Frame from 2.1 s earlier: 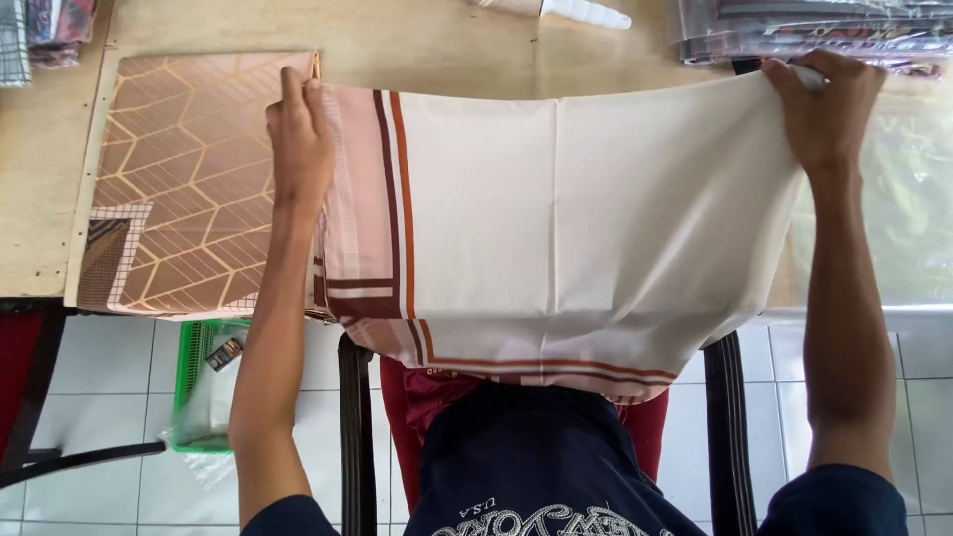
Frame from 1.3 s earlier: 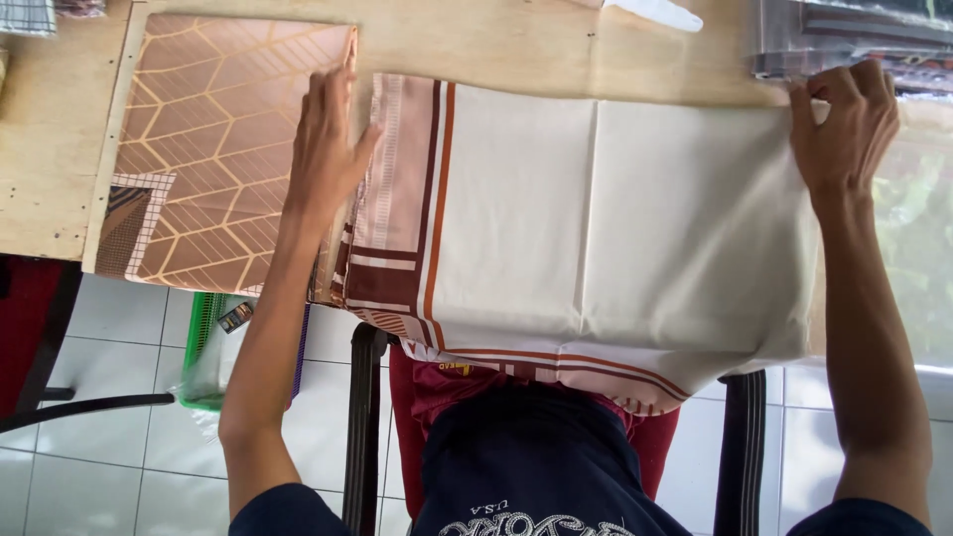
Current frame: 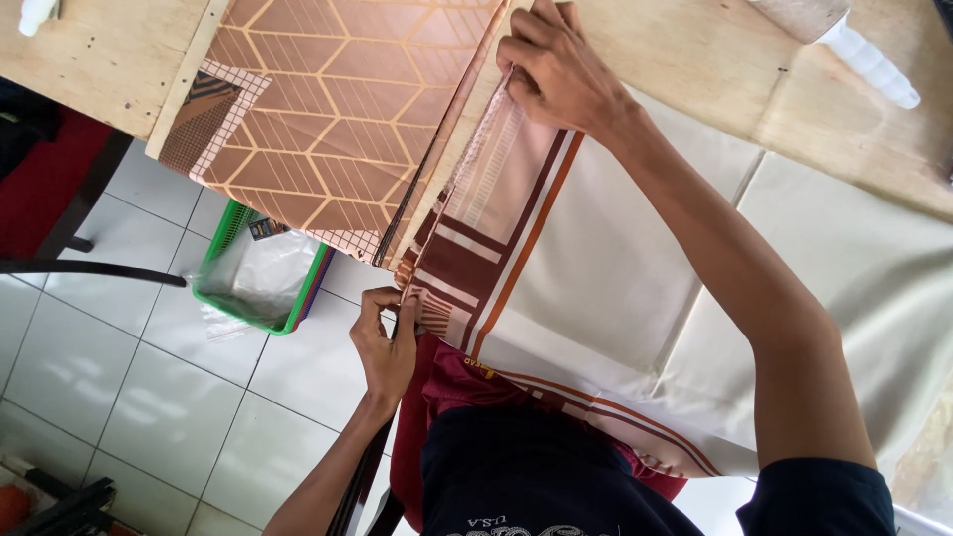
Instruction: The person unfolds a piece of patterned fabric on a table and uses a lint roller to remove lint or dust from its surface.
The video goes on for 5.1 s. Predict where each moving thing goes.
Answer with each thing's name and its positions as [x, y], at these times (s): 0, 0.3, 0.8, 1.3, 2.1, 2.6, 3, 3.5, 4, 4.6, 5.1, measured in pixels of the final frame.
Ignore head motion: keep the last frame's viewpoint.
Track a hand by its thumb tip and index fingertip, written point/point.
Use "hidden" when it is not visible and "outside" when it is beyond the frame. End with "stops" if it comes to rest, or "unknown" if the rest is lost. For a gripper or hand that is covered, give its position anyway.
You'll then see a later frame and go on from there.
cream fabric with striped pink border: [704, 286] [701, 277] [694, 270] [693, 268] [746, 294] [660, 268] [658, 255] [691, 272] [675, 266] [707, 278] [707, 278]
left hand: [408, 297]/[407, 303] [404, 295]/[401, 294] [384, 290]/[389, 296] [385, 286]/[388, 295] [736, 310]/[720, 266] [924, 346]/outside [929, 332]/outside outside outside [873, 345]/[918, 316] [640, 240]/[667, 176]
right hand: [526, 68]/[517, 75] [517, 56]/[517, 61] [505, 54]/[506, 59] [499, 51]/[509, 70] outside [747, 460]/[728, 449] [705, 426]/[698, 405] [865, 513]/[885, 518] [858, 499]/[861, 504] [815, 422]/[840, 404] [838, 353]/[888, 323]

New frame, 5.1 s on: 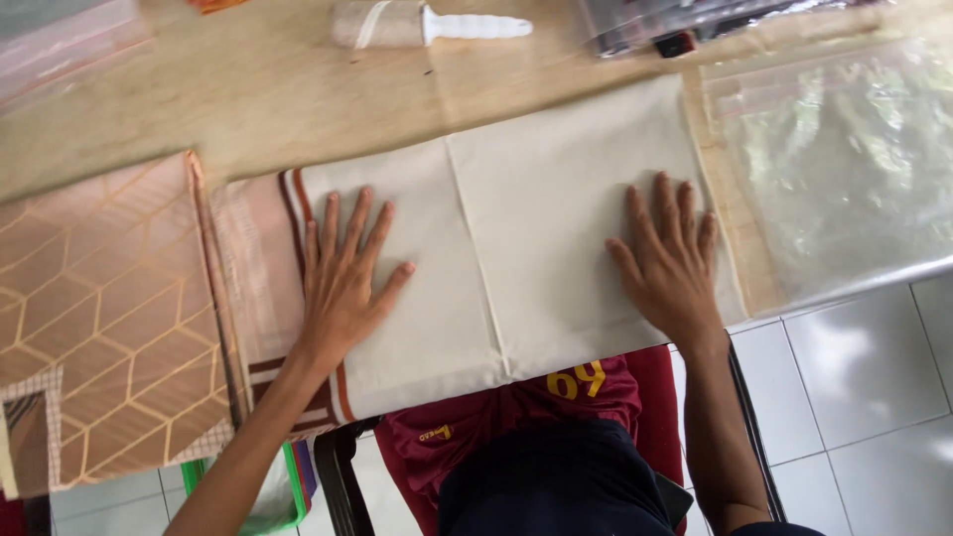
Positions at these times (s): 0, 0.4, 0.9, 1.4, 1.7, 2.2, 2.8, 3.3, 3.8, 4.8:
cream fabric with striped pink border: [476, 256] [480, 260] [481, 260] [465, 262] [470, 260] [479, 260] [490, 256] [499, 251] [493, 252] [467, 264]
lint roller with white handle: [421, 24] [421, 24] [425, 25] [259, 98] [173, 138] [175, 168] [187, 158] [197, 155] [207, 152] [324, 335]
left hand: [411, 266]/[392, 206] [300, 189]/[283, 165] [248, 231]/[230, 238] [301, 264]/[279, 237] [282, 244]/[236, 233] [231, 245]/[227, 246] [282, 455]/[266, 455] [348, 395]/[324, 372] [328, 390]/[321, 365] [302, 408]/[275, 391]
right hand: [609, 235]/[629, 185] [507, 241]/[492, 181] [479, 42]/[471, 21] [300, 162]/[310, 123] [230, 200]/[244, 163] [244, 180]/[243, 169] [235, 179]/[239, 167] unknown

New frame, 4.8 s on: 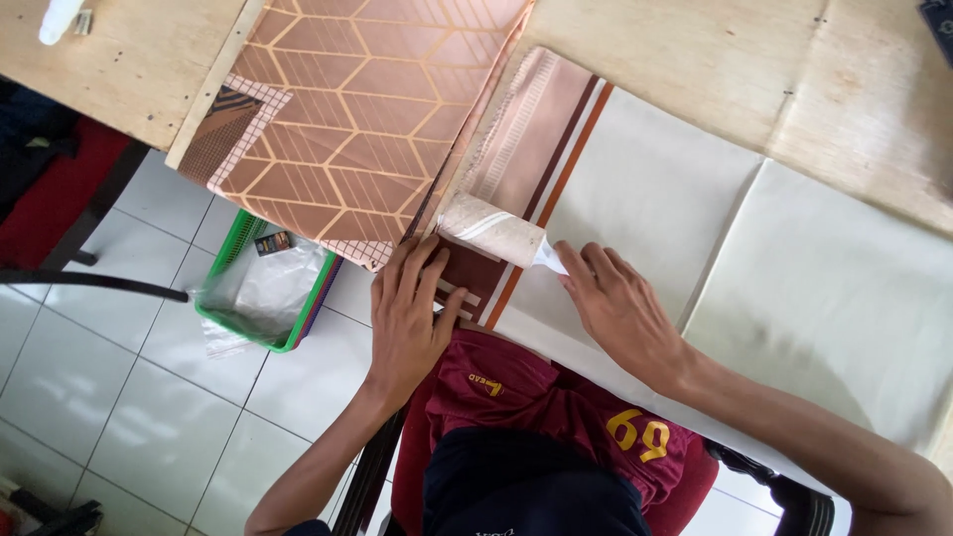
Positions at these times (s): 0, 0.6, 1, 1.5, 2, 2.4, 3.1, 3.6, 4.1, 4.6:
lint roller with white handle: [521, 243] [601, 91] [585, 251] [619, 100] [561, 128] [575, 95] [578, 73] [496, 265] [577, 73] [516, 274]
left hand: [460, 287]/[449, 256] [451, 281]/[446, 248] [553, 338]/[559, 291] [564, 376]/[600, 322] [566, 383]/[603, 322] [541, 343]/[562, 277] [507, 305]/[526, 256] [452, 307]/[454, 292] [459, 322]/[453, 286] [479, 222]/[493, 172]
right hand: [570, 275]/[558, 250] [640, 131]/[639, 110] [624, 285]/[612, 254] [658, 132]/[653, 121] [611, 157]/[601, 131] [611, 135]/[611, 111] [607, 114]/[612, 98] [551, 290]/[533, 263] [610, 121]/[612, 91] [501, 351]/[498, 333]

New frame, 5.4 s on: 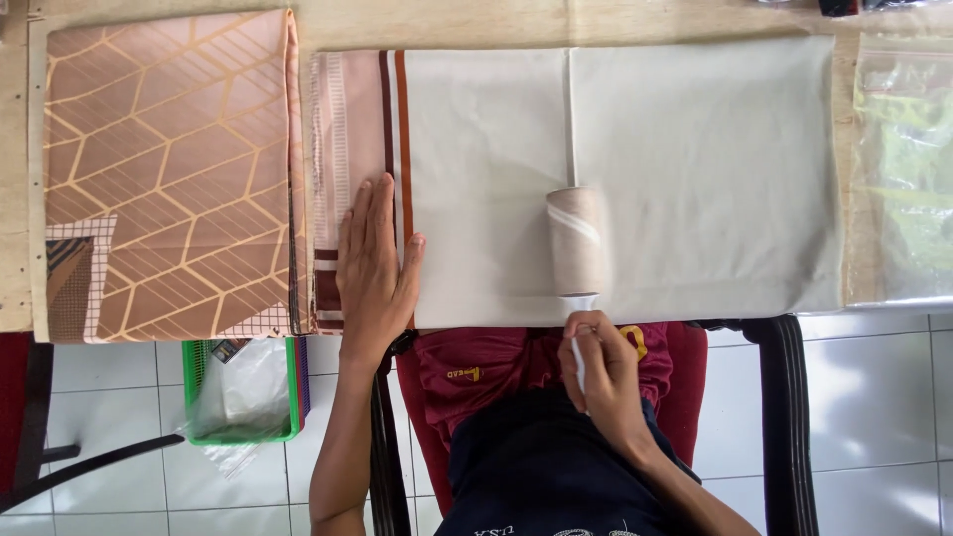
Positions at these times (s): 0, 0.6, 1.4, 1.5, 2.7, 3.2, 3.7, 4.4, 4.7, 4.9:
lint roller with white handle: [576, 272] [490, 279] [533, 273] [607, 267] [851, 250] [766, 257] [676, 275] [781, 266] [846, 227] [673, 147]
left hand: [416, 234]/[389, 179] [411, 230]/[396, 181] [416, 231]/[394, 181] [415, 233]/[392, 181] [532, 249]/[531, 189] [537, 247]/[534, 185] [538, 248]/[535, 184] [533, 251]/[530, 188] [531, 250]/[525, 191] [548, 217]/[552, 164]
right hand: [580, 328]/[558, 339] [496, 347]/[479, 345] [531, 340]/[519, 340] [611, 340]/[589, 331] [815, 309]/[833, 296] [749, 317]/[755, 305] [686, 335]/[689, 322] [772, 326]/[788, 314] [809, 292]/[828, 279] [669, 225]/[654, 208]

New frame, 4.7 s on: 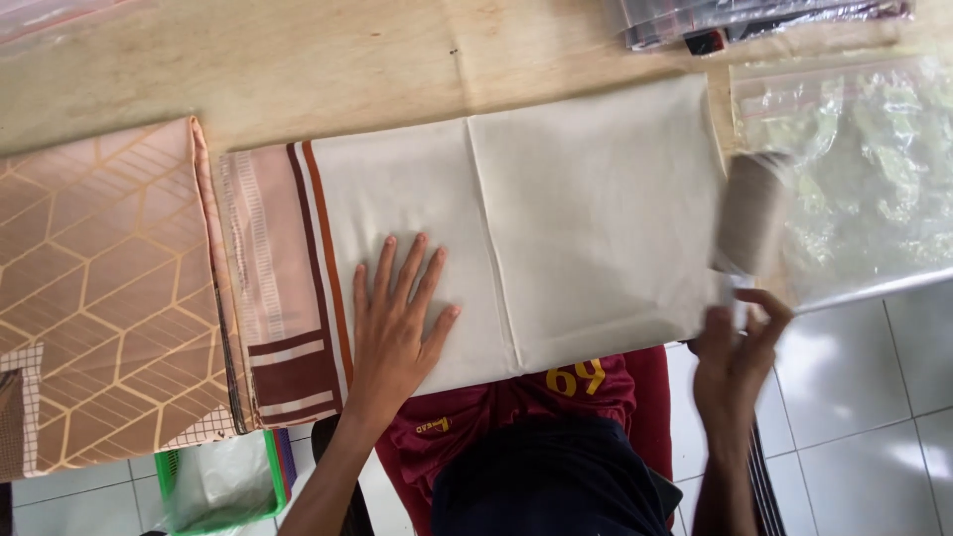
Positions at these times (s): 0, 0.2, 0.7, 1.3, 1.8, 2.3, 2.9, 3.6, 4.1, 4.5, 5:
lint roller with white handle: [742, 246] [576, 192] [588, 142] [600, 149] [636, 148] [705, 120] [642, 129] [518, 176] [664, 123] [555, 155] [692, 114]
left hand: [460, 308]/[445, 253] [472, 275]/[466, 225] [492, 227]/[490, 167] [513, 188]/[509, 132] [513, 189]/[504, 124] [511, 191]/[502, 128] [512, 190]/[503, 127] [462, 145]/[466, 99] stops
right hand: [722, 309]/[735, 295] [586, 264]/[571, 250] [600, 197]/[607, 175] [616, 205]/[619, 185] [637, 211]/[645, 190] [699, 180]/[712, 157] [642, 192]/[651, 172] [531, 230]/[515, 216] [657, 182]/[645, 171] [574, 207]/[556, 204] [677, 171]/[666, 161]

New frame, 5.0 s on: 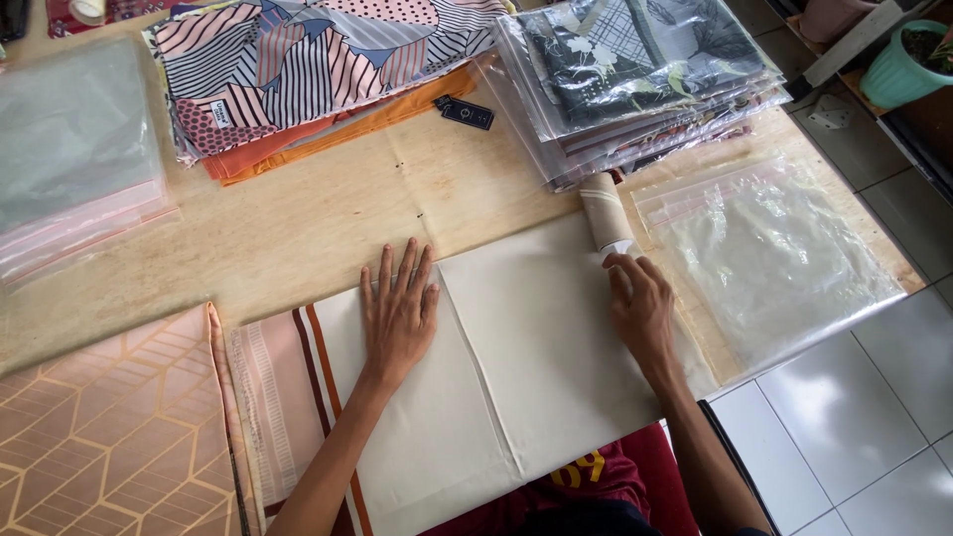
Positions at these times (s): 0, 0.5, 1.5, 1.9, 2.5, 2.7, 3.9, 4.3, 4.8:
lint roller with white handle: [610, 232] [575, 251] [567, 273] [615, 256] [564, 274] [613, 248] [495, 345] [459, 317] [449, 316]
left hand: [435, 288]/[432, 251] [434, 288]/[431, 250] [433, 287]/[430, 249] [432, 287]/[430, 249] [433, 287]/[429, 249] [432, 287]/[429, 250] [392, 350]/[393, 316] [522, 496]/[533, 431] [523, 490]/[533, 429]
right hand: [612, 276]/[601, 269] [584, 296]/[574, 288] [574, 323]/[559, 321] [617, 301]/[606, 295] [575, 318]/[563, 317] [616, 290]/[603, 288] [531, 362]/[521, 342] [493, 315]/[477, 301] [482, 318]/[468, 304]

